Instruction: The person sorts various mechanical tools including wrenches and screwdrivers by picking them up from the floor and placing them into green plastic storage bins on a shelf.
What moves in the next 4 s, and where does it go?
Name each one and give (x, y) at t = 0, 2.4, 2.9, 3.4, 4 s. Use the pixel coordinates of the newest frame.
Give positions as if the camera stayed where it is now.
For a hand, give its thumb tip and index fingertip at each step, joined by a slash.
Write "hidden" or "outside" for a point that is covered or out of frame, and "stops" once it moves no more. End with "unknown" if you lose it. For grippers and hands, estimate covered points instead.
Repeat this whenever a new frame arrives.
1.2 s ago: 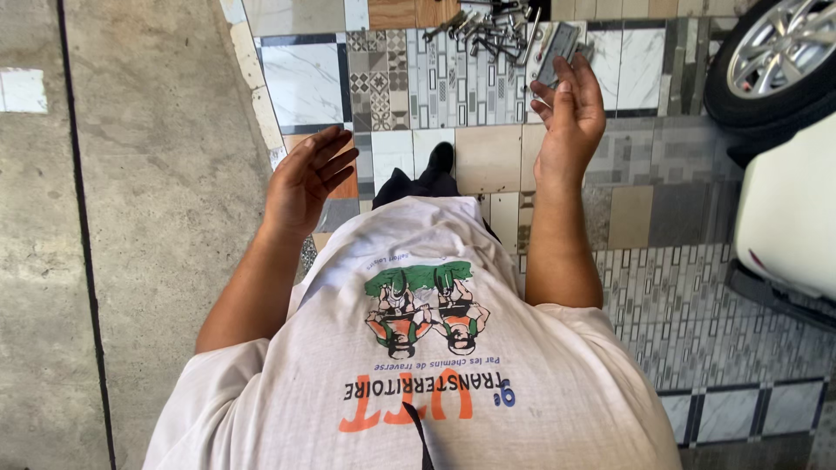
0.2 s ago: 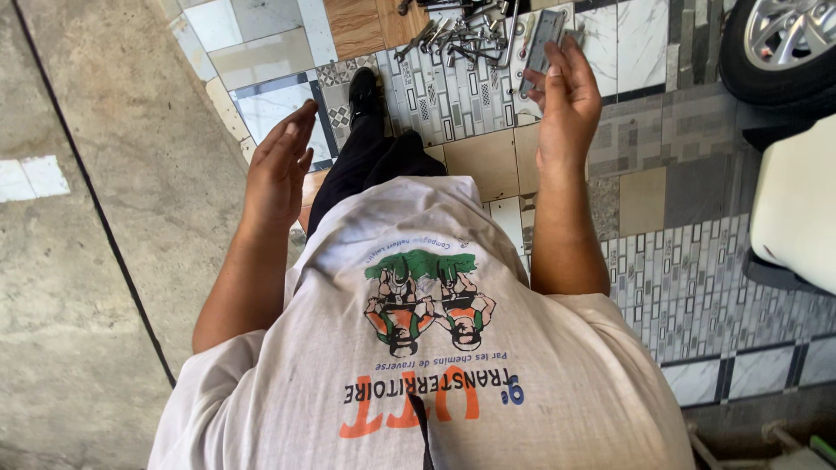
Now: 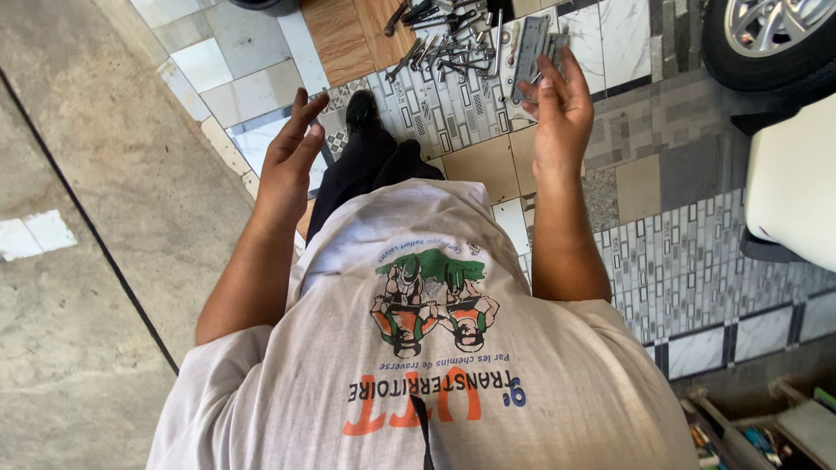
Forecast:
dark double-ended universal wrench with red and black grip: hidden hidden (398, 55) outside outside

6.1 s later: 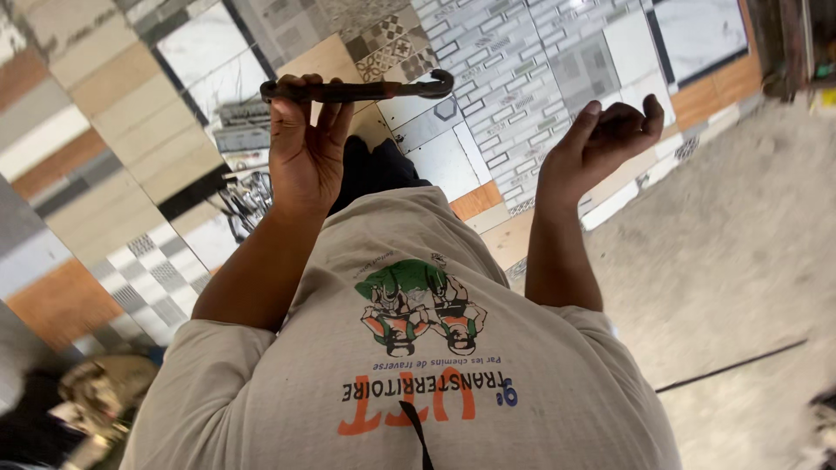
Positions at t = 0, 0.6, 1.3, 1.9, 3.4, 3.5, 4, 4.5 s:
dark double-ended universal wrench with red and black grip: (358, 90) outside outside outside outside outside outside outside
left hand: (281, 102)/(304, 88) outside outside outside outside outside outside outside
right hand: (583, 106)/(642, 99) (471, 71)/(501, 52) (760, 49)/(777, 58) (757, 6)/(759, 5) outside outside outside outside

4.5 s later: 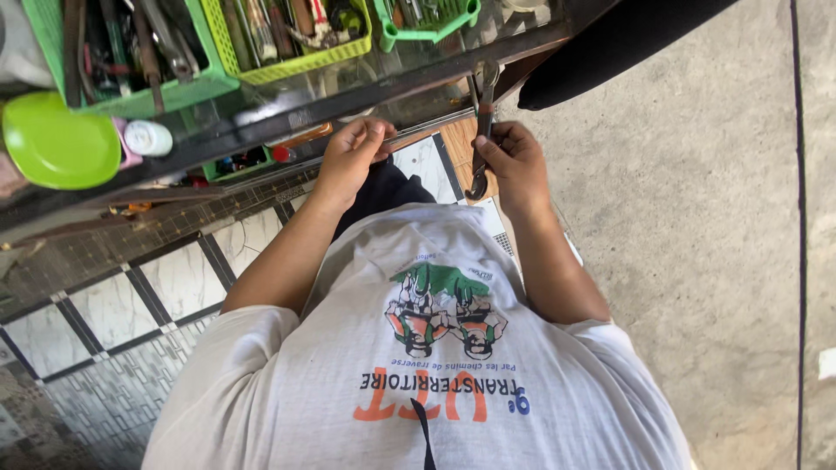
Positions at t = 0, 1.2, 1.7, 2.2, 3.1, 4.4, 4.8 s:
dark double-ended universal wrench with red and black grip: (483, 131) outside outside outside outside hidden hidden
left hand: (380, 127)/(389, 134) (430, 36)/(431, 37) (416, 34)/(418, 31) (416, 36)/(420, 33) (347, 100)/(361, 89) (262, 333)/(254, 312) (269, 420)/(263, 401)
right hand: (482, 138)/(484, 132) outside outside outside (375, 11)/outside (253, 253)/(245, 249) (207, 338)/(207, 334)

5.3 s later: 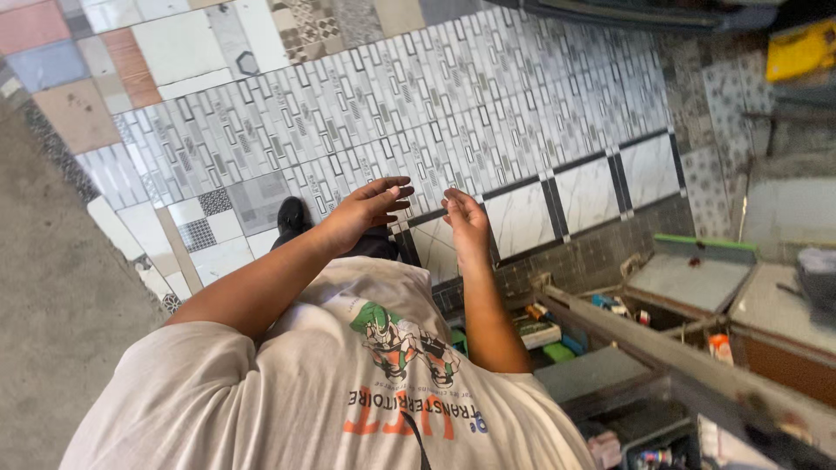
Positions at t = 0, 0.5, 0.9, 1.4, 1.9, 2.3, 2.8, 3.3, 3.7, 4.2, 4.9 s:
left hand: (392, 189)/(407, 182) (281, 152)/(301, 142) (232, 95)/(261, 89) (123, 77)/(159, 71) outside outside outside outside outside outside outside
right hand: (451, 203)/(449, 192) (380, 153)/(375, 141) (380, 110)/(381, 99) (286, 33)/(289, 26) outside outside outside outside outside outside outside

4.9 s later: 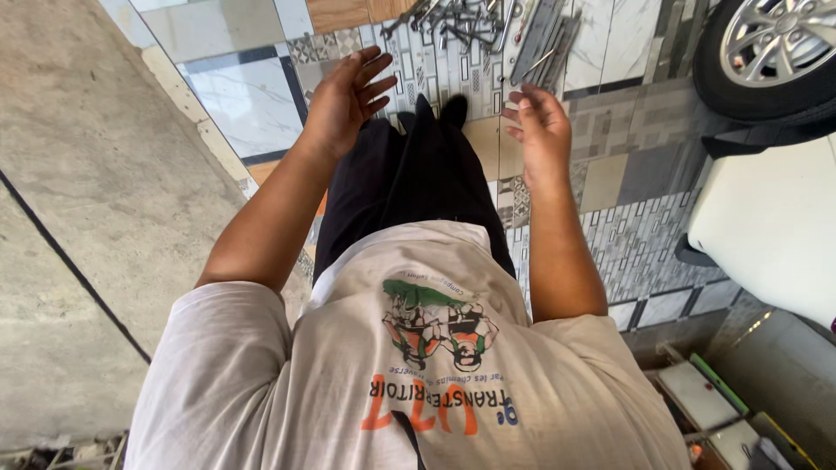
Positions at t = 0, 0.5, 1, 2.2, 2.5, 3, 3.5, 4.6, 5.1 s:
flat single open-end wrench: (404, 17) hidden hidden outside (597, 23) (744, 131) (807, 249) (636, 430) outside
left hand: (355, 56)/(376, 47) (367, 39)/(379, 39) (399, 20)/(396, 27) outside (539, 13)/outside (636, 90)/(643, 65) (721, 167)/(741, 144) (661, 356)/(632, 356) (636, 459)/(607, 446)
right hand: (525, 101)/(524, 87) (474, 44)/(474, 37) unknown

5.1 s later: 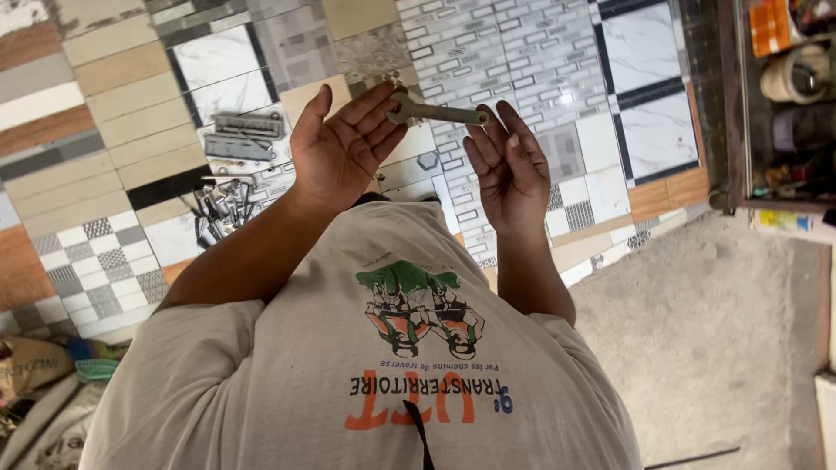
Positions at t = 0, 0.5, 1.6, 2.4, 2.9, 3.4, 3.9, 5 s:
flat single open-end wrench: (439, 112) (558, 125) (765, 21) outside outside outside outside outside
left hand: (321, 88)/(391, 85) (518, 27)/(566, 59) outside outside outside outside outside outside
right hand: (516, 137)/(502, 105) (566, 175)/(567, 158) (718, 49)/(742, 46) outside outside outside outside outside

